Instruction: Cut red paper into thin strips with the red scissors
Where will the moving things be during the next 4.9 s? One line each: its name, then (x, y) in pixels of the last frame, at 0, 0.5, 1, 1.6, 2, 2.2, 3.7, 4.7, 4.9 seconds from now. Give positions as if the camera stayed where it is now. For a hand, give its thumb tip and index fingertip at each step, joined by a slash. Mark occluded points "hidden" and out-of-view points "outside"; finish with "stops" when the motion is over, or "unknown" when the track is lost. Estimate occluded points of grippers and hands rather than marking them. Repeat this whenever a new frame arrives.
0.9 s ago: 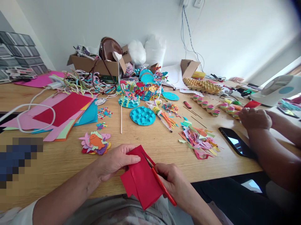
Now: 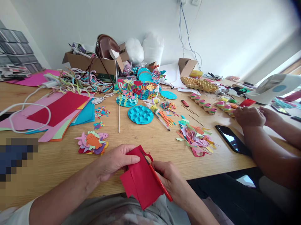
red paper sheet: (142, 178) (142, 180) (142, 177) (134, 164) (126, 159) (123, 157) (125, 159) (129, 151) (129, 151)
red-handled scissors: (158, 177) (156, 175) (155, 172) (165, 155) (171, 156) (171, 154) (174, 154) stops
left hand: (144, 160)/(149, 160) (145, 161)/(149, 162) (145, 159)/(148, 159) (137, 149)/(138, 150) (129, 146)/(129, 147) (126, 145)/(126, 147) (129, 145)/(127, 149) (133, 147)/(136, 143) (132, 146)/(136, 144)
right hand: (147, 167)/(155, 182) (146, 165)/(151, 179) (145, 162)/(148, 174) (154, 151)/(160, 161) (169, 154)/(173, 161) (169, 151)/(174, 158) (137, 161)/(137, 164) (135, 156)/(138, 163) (135, 156)/(138, 164)

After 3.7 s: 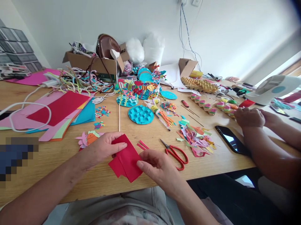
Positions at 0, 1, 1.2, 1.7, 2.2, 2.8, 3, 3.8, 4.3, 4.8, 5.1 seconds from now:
red paper sheet: (126, 159) (130, 151) (130, 151) (129, 153) (131, 152) (131, 153) (132, 154) (123, 150) (122, 150) (132, 154) (134, 156)
red-handled scissors: (174, 154) (174, 154) (174, 154) (174, 154) (174, 154) (174, 154) (174, 154) (172, 155) (174, 151) (158, 157) (150, 155)
left hand: (130, 145)/(128, 149) (133, 147)/(137, 143) (133, 146)/(137, 144) (133, 149)/(137, 146) (134, 147)/(139, 147) (137, 152)/(140, 150) (138, 152)/(141, 151) (128, 146)/(131, 141) (128, 148)/(130, 144) (138, 154)/(139, 152) (139, 155)/(140, 152)
right hand: (138, 161)/(138, 164) (136, 156)/(139, 163) (136, 156)/(138, 164) (135, 157)/(138, 166) (135, 157)/(139, 166) (135, 158)/(140, 166) (135, 159)/(141, 167) (173, 155)/(172, 156) (178, 155)/(176, 153) (142, 162)/(153, 156) (137, 157)/(149, 154)

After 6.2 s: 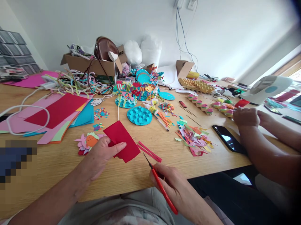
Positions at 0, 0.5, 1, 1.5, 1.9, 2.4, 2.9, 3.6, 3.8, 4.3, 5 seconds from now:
red paper sheet: (122, 141) (124, 142) (125, 143) (126, 144) (126, 144) (127, 146) (129, 149) (129, 153) stops
red-handled scissors: (161, 186) (157, 184) (155, 181) (156, 181) (155, 180) (155, 182) (154, 181) (152, 181) (152, 180) stops
left hand: (129, 142)/(129, 140) (132, 143)/(132, 141) (132, 144)/(133, 143) (133, 145)/(135, 141) (133, 145)/(134, 140) (134, 147)/(135, 145) (135, 150)/(137, 147) (135, 154)/(137, 149) (135, 153)/(136, 149) (135, 155)/(136, 152) (135, 156)/(136, 153)
right hand: (151, 172)/(157, 185) (147, 170)/(156, 183) (145, 169)/(154, 182) (146, 169)/(155, 183) (146, 169)/(157, 184) (146, 171)/(155, 184) (144, 169)/(152, 184) (143, 169)/(151, 183) (143, 168)/(148, 182) (142, 167)/(145, 180) (141, 168)/(147, 183)

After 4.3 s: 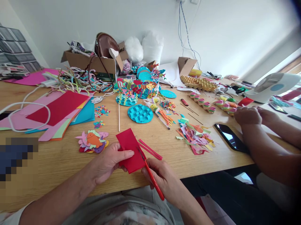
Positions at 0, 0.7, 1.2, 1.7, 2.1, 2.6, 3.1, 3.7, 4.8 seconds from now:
red paper sheet: (131, 151) (131, 152) (131, 154) (132, 157) (132, 157) (134, 161) (135, 161) (136, 165) (138, 171)
left hand: (136, 152)/(137, 149) (135, 153)/(136, 150) (136, 155)/(138, 152) (137, 158)/(140, 154) (137, 158)/(139, 156) (139, 163)/(144, 157) (139, 163)/(142, 159) (141, 168)/(144, 163) (143, 173)/(148, 166)

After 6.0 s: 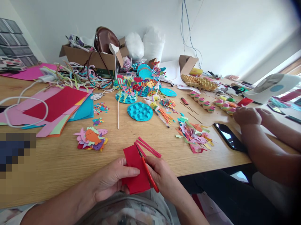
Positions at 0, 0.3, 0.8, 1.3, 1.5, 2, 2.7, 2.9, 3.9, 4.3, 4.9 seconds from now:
red paper sheet: (137, 169) (125, 162) (122, 154) (121, 144) (123, 145) (128, 149) (120, 139) (120, 138) (123, 141) stops
red-handled scissors: (161, 164) (163, 162) (174, 153) (175, 164) (163, 160) (149, 150) (160, 182) (156, 184) (151, 180) (151, 180) (152, 183)
left hand: (142, 171)/(145, 165) (132, 162)/(132, 161) (130, 155)/(129, 155) (130, 146)/(130, 143) (133, 148)/(132, 148) (134, 151)/(135, 151) (124, 143)/(122, 145) (126, 142)/(122, 146) (127, 145)/(126, 146) stops

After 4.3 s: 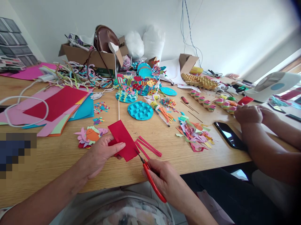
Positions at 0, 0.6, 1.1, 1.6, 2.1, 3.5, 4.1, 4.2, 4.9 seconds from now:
red paper sheet: (124, 140) (124, 141) (126, 145) (127, 147) (127, 147) (131, 155) (131, 156) (131, 156) (133, 160)
left hand: (128, 145)/(127, 143) (127, 145)/(127, 142) (130, 148)/(130, 148) (130, 149)/(131, 149) (131, 149)/(131, 148) (135, 157)/(137, 156) (136, 158)/(137, 155) (136, 158)/(137, 156) (136, 163)/(140, 159)
right hand: (144, 168)/(154, 180) (143, 169)/(151, 184) (141, 167)/(148, 182) (140, 168)/(147, 181) (140, 167)/(149, 181) (139, 166)/(142, 179) (138, 166)/(141, 179) (138, 167)/(142, 180) (138, 165)/(139, 179)

